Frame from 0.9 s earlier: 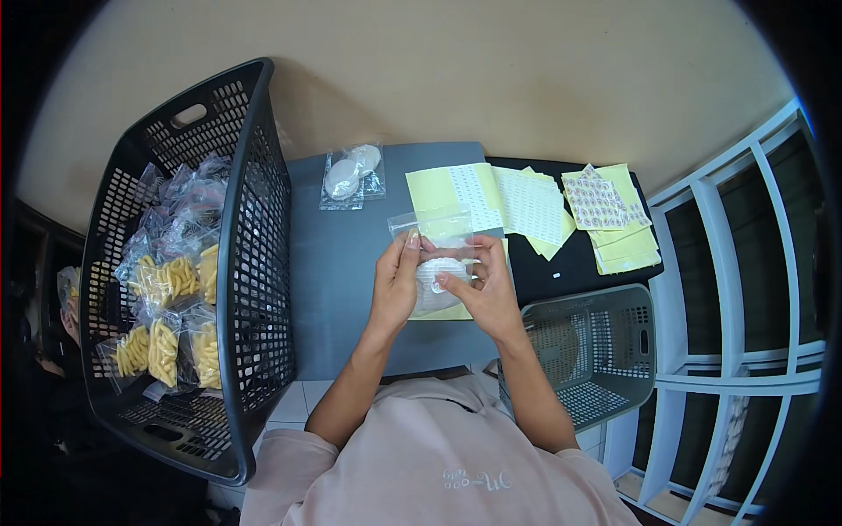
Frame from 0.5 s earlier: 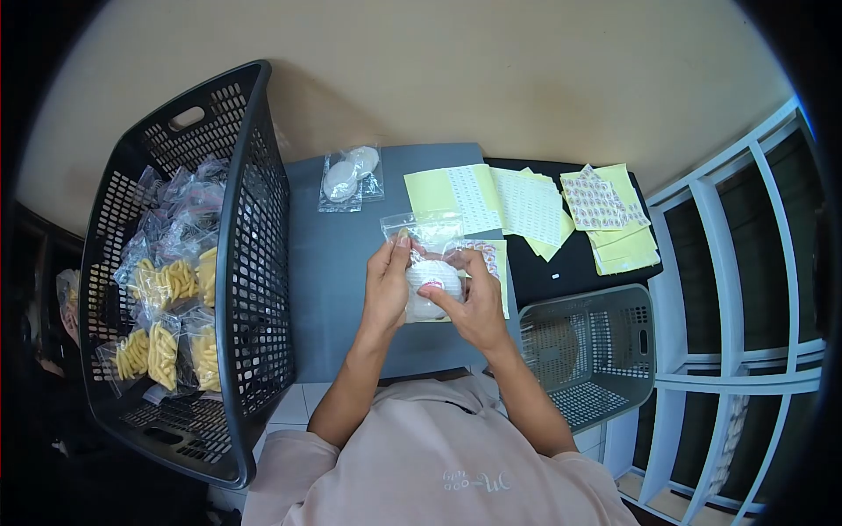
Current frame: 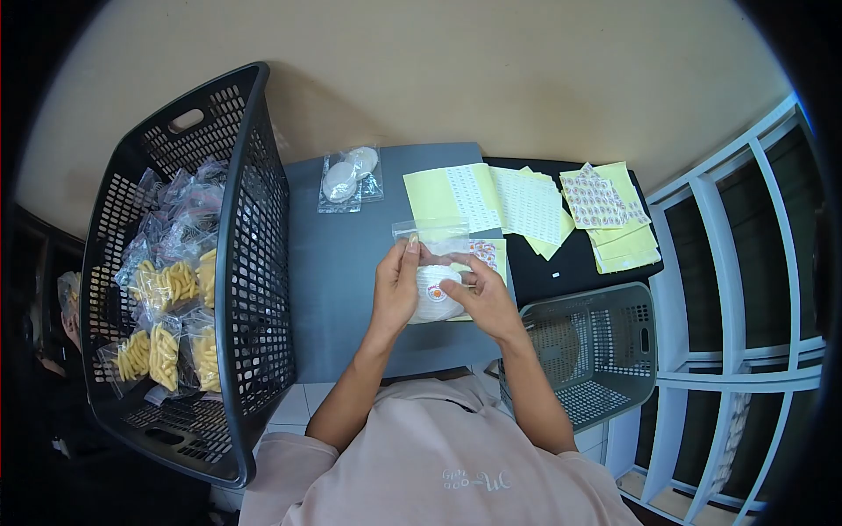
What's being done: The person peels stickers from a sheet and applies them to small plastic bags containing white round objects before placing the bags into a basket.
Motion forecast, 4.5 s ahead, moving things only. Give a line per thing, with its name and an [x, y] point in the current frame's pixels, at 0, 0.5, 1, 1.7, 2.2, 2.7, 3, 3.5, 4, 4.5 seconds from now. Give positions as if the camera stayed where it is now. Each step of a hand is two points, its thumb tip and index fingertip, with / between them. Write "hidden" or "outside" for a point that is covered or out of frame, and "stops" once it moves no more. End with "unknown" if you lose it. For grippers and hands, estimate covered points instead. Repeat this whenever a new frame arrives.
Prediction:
clear plastic bag with white round object: [434, 279] [432, 280] [413, 286] [402, 315] [407, 309] [407, 291] [412, 269] [415, 266] [416, 271] [421, 271]
small white label sticker: hidden hidden hidden hidden hidden [509, 200] [426, 254] [402, 264] [406, 268] hidden
left hand: [415, 242]/[428, 256] [412, 244]/[427, 257] [396, 252]/[410, 259] [386, 284]/[396, 292] [394, 276]/[403, 284] [383, 265]/[405, 263] [380, 260]/[406, 248] [389, 266]/[411, 245] [392, 273]/[412, 256] [396, 278]/[416, 256]
right hand: [437, 293]/[441, 267] [444, 309]/[444, 275] [457, 332]/[453, 320] [493, 211]/[499, 207] [497, 208]/[497, 207] [499, 194]/[502, 196] [427, 254]/[429, 251] [409, 264]/[411, 262] [407, 269]/[412, 265] [412, 271]/[415, 265]

